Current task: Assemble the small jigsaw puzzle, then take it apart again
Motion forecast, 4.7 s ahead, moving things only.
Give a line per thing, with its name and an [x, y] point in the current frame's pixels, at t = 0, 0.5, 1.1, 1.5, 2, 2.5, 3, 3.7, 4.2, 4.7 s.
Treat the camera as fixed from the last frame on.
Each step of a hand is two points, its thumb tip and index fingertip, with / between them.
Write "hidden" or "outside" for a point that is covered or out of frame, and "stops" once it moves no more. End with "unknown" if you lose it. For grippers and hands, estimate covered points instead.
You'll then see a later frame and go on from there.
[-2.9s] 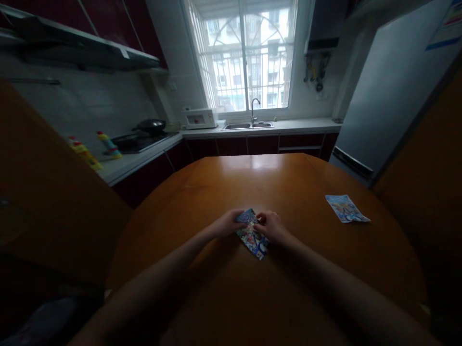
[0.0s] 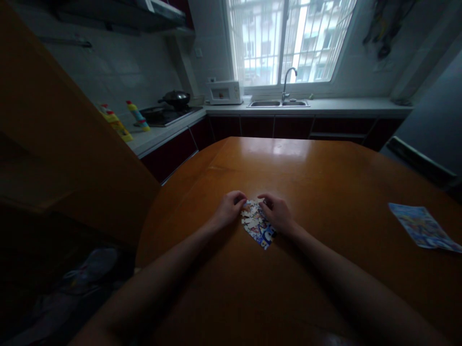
left hand: [248, 201]/[248, 202] [252, 211]/[255, 208] [246, 204]/[249, 205] [245, 221]/[248, 218] [240, 210]/[243, 208] [240, 211]/[246, 211] [256, 214]/[256, 202] [255, 206]/[256, 203] [248, 205]/[251, 203] [251, 204]/[254, 204]
right hand: [260, 204]/[255, 199] [258, 210]/[252, 205] [259, 206]/[253, 204] [253, 220]/[252, 219] [255, 208]/[253, 211] [257, 227]/[264, 212] [260, 212]/[258, 215] [258, 205]/[257, 210] [259, 205]/[258, 208] [257, 206]/[257, 212]

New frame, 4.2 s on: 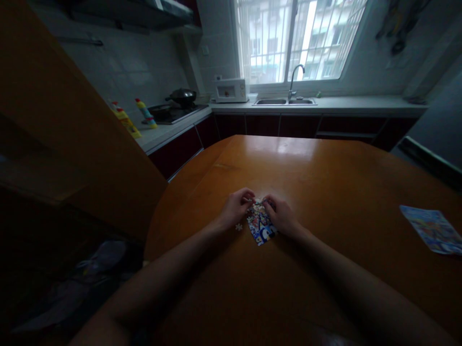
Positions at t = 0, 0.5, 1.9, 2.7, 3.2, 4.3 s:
left hand: [253, 203]/[256, 201] [257, 202]/[260, 202] [256, 199]/[260, 200] [248, 202]/[255, 203] [256, 204]/[259, 204] [255, 226]/[255, 220]

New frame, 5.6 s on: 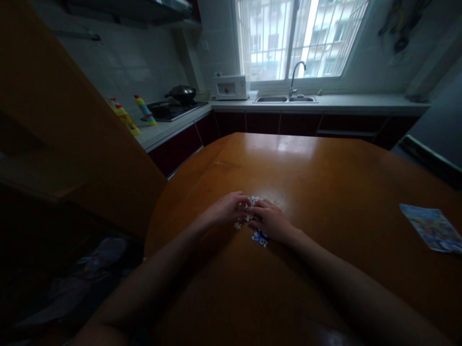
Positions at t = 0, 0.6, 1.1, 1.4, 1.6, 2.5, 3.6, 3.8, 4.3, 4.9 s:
left hand: [248, 216]/[253, 210] [245, 204]/[253, 199] [246, 198]/[249, 198] [261, 213]/[262, 210] [262, 213]/[260, 214] [259, 219]/[259, 216] [255, 213]/[260, 212] [257, 219]/[260, 215] [252, 207]/[256, 203] [259, 222]/[255, 223]
right hand: [250, 222]/[248, 216] [263, 207]/[258, 204] [266, 229]/[265, 222] [263, 210]/[262, 215] [260, 205]/[263, 210] [264, 224]/[266, 223] [257, 237]/[257, 218] [257, 236]/[256, 218] [258, 237]/[260, 223] [262, 233]/[258, 222]

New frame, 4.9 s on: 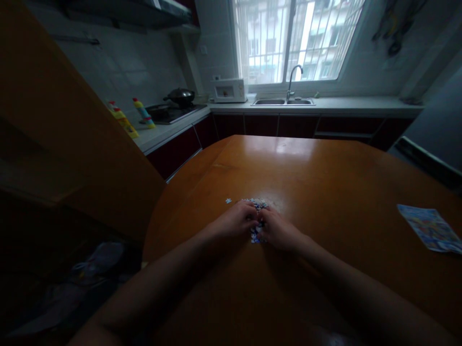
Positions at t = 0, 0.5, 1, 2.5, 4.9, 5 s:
small jigsaw puzzle pieces: [257, 219] [256, 215] [256, 216] [251, 215] hidden [228, 203]
blue puzzle picture sheet: [430, 229] [430, 229] [430, 229] [430, 229] [400, 220] [356, 218]
left hand: [258, 224]/[255, 225] [260, 228]/[260, 228] [259, 209]/[259, 214] [258, 203]/[253, 203] [249, 204]/[252, 192] [266, 214]/[265, 197]
right hand: [261, 235]/[258, 224] [260, 231]/[258, 229] [260, 207]/[261, 208] [257, 207]/[258, 206] [388, 212]/[396, 221] [350, 213]/[355, 218]

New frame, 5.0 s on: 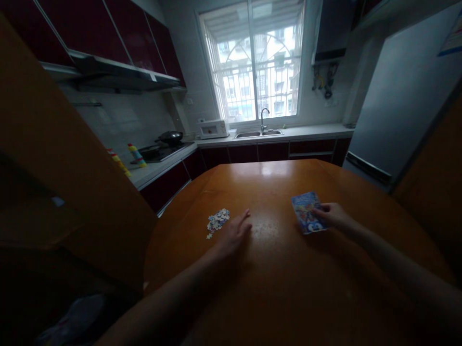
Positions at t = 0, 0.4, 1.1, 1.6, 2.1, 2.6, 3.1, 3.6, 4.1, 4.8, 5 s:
small jigsaw puzzle pieces: [217, 221] [217, 221] [217, 221] [217, 221] [217, 221] [217, 221] [217, 221] [217, 221] [245, 203] [287, 221] [289, 224]
blue puzzle picture sheet: [309, 212] [215, 214] [195, 219] [195, 219] [200, 215] [236, 216] [281, 217] [326, 208] [328, 209] [332, 206] [332, 206]
left hand: [249, 224]/[248, 211] [213, 210]/[210, 208] [268, 226]/[263, 210] unknown
right hand: [309, 212]/[314, 215] [270, 227]/[270, 233] [283, 223]/[284, 209] [281, 227]/[283, 213] [283, 227]/[284, 215] [283, 225]/[281, 215] [295, 209]/[286, 216] [338, 200]/[334, 208] [338, 200]/[336, 200] [321, 210]/[321, 204] [311, 208]/[309, 202]

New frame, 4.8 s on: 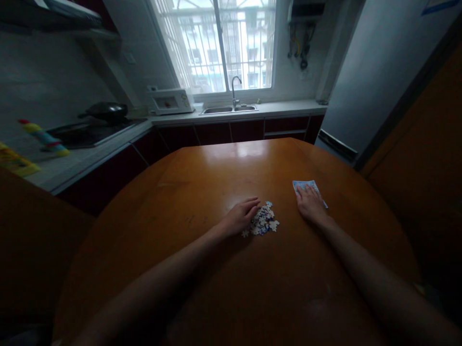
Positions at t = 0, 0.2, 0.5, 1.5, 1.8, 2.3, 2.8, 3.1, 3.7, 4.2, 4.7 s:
blue puzzle picture sheet: [309, 193] [309, 193] [309, 193] [311, 199] [317, 198] [316, 192] stops
left hand: [258, 208]/[263, 203] [260, 218]/[266, 207] [256, 212]/[263, 206] [254, 210]/[259, 206] [253, 209]/[258, 207] [251, 209]/[253, 208] [255, 217]/[258, 211] [256, 215]/[257, 211] [252, 212]/[257, 211] [252, 213]/[253, 213] [247, 206]/[246, 208]
right hand: [297, 195]/[297, 188] [288, 195]/[286, 187] [287, 189]/[288, 181] [311, 191]/[316, 187] [315, 190]/[316, 188] [290, 183]/[287, 182] [262, 208]/[263, 209] [258, 214]/[260, 214] [261, 205]/[263, 209] [262, 202]/[264, 205] [272, 192]/[273, 195]

